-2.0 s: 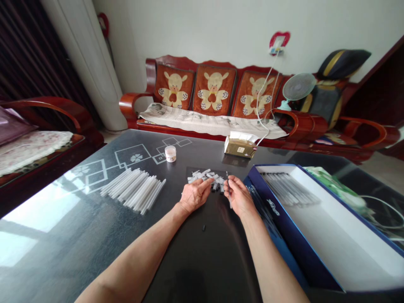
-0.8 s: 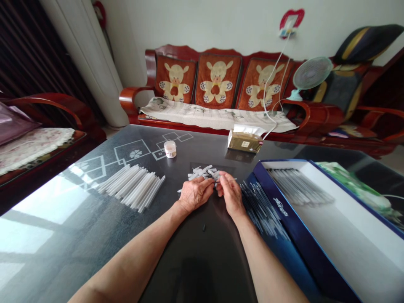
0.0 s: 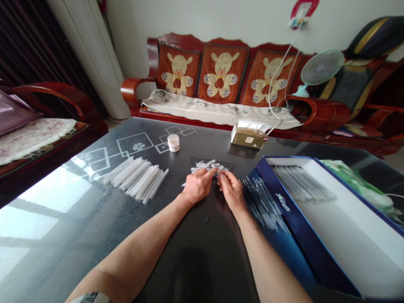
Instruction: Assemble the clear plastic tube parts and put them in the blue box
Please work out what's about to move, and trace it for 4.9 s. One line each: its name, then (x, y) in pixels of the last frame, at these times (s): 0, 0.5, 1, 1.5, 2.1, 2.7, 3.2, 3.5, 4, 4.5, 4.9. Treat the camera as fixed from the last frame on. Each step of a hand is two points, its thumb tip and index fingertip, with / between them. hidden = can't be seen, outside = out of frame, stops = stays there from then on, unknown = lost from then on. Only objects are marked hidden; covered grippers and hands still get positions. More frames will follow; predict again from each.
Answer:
small black end plug: (207, 219) (212, 196) (216, 177) (214, 178) (214, 176) hidden hidden hidden hidden hidden hidden
right hand: (220, 174)/(218, 172) (212, 222)/(201, 223) (221, 173)/(223, 171) (216, 174)/(217, 170) (216, 174)/(215, 171) (220, 171)/(215, 178) (218, 171)/(215, 181) (217, 173)/(215, 176) (218, 173)/(215, 177) (217, 172)/(216, 182) (216, 172)/(214, 183)

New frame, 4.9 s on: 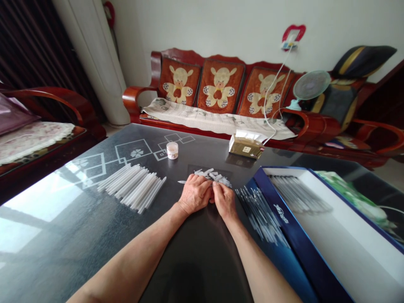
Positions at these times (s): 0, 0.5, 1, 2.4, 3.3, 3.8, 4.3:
translucent pen barrel: (196, 184) (196, 172) (190, 172) (202, 183) stops
translucent pen cap: hidden hidden (214, 177) (223, 180) (219, 180) stops
left hand: (212, 187)/(213, 185) (201, 173)/(201, 181) (189, 166)/(192, 165) (211, 187)/(215, 178) (211, 187)/(215, 180) (212, 186)/(211, 189) (211, 186)/(210, 185)
right hand: (214, 181)/(212, 192) (219, 181)/(211, 189) (219, 183)/(216, 180) (227, 177)/(229, 175) (224, 180)/(225, 175) (224, 179)/(220, 175) (221, 178)/(219, 177)

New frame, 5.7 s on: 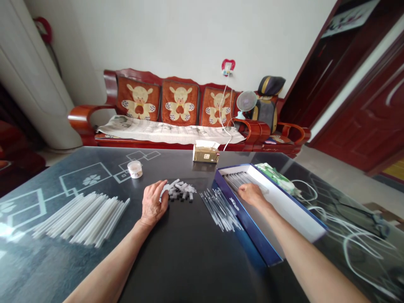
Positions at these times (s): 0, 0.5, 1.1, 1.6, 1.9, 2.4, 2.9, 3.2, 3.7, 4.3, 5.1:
translucent pen barrel: hidden hidden (118, 213) (123, 214) (136, 221) (139, 216) (162, 200) stops
thin pen refill: hidden hidden hidden hidden hidden hidden hidden hidden (204, 195) (186, 188) (190, 188)
left hand: (165, 191)/(167, 182) (170, 192)/(174, 186) (132, 229)/(130, 213) (124, 223)/(133, 218) (129, 227)/(142, 219) (145, 214)/(146, 215) (176, 195)/(174, 193) (174, 195)/(170, 194) (177, 197)/(174, 195) (175, 195)/(176, 190) (175, 196)/(177, 191)
right hand: (240, 191)/(237, 195) (227, 185)/(224, 183) (184, 221)/(177, 221) (184, 220)/(178, 221) (184, 221)/(178, 221) (184, 220)/(178, 220) (186, 220)/(179, 220) (198, 199)/(197, 198) (207, 197)/(207, 199) (190, 184)/(188, 182) (183, 188)/(176, 187)

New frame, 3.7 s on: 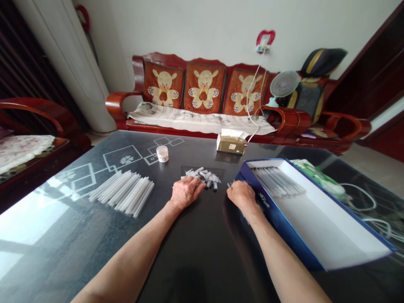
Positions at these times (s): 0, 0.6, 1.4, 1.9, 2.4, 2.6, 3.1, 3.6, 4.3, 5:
translucent pen barrel: (189, 186) (187, 184) (187, 185) (184, 185) (183, 181) (179, 182) (181, 182) (185, 183) (186, 181) (188, 181)
thin pen refill: (230, 186) (213, 177) (218, 178) (206, 179) hidden hidden hidden hidden hidden hidden
small black end plug: hidden hidden hidden hidden hidden (194, 185) (199, 182) (201, 178) (201, 179) hidden
left hand: (204, 184)/(199, 182) (202, 182)/(203, 177) (202, 183)/(203, 178) (201, 182)/(199, 184) (194, 178)/(198, 170) (186, 173)/(190, 166) (192, 176)/(194, 168) (199, 180)/(201, 176) (200, 180)/(202, 176) (202, 183)/(204, 177)
right hand: (233, 188)/(232, 191) (219, 173)/(215, 172) (210, 177)/(203, 174) (219, 172)/(218, 171) (202, 181)/(199, 176) (198, 187)/(192, 183) (199, 182)/(197, 181) (204, 178)/(202, 174) (204, 179)/(202, 176) (205, 178)/(203, 181)

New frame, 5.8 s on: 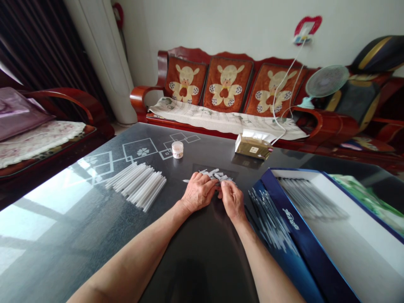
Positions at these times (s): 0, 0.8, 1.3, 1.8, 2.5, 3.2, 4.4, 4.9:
translucent pen barrel: (201, 183) (201, 184) (201, 183) (206, 181) (204, 169) (190, 168) (205, 183) (205, 184)
translucent pen cap: hidden hidden hidden hidden hidden (205, 189) (228, 181) (221, 182)
left hand: (217, 187)/(218, 182) (217, 187)/(218, 183) (216, 188)/(218, 183) (215, 184)/(217, 176) (207, 171)/(209, 169) (191, 169)/(194, 163) (214, 186)/(217, 180) (214, 186)/(216, 181)

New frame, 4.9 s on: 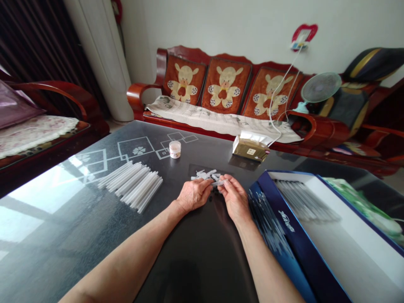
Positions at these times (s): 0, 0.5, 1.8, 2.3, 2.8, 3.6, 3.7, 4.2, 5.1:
translucent pen barrel: (202, 185) (203, 186) (211, 182) (300, 189) hidden hidden hidden hidden hidden
translucent pen barrel: hidden hidden hidden hidden hidden (156, 185) (156, 185) (158, 190) (187, 184)
left hand: (211, 187)/(214, 182) (212, 186)/(213, 186) (213, 186)/(215, 179) (205, 181)/(211, 170) (203, 182)/(210, 174) (168, 206)/(166, 190) (166, 210)/(163, 193) (162, 206)/(167, 199) (181, 191)/(190, 184)
right hand: (225, 180)/(226, 177) (224, 180)/(224, 177) (218, 186)/(214, 182) (298, 193)/(293, 191) (285, 191)/(288, 201) (220, 208)/(215, 206) stops

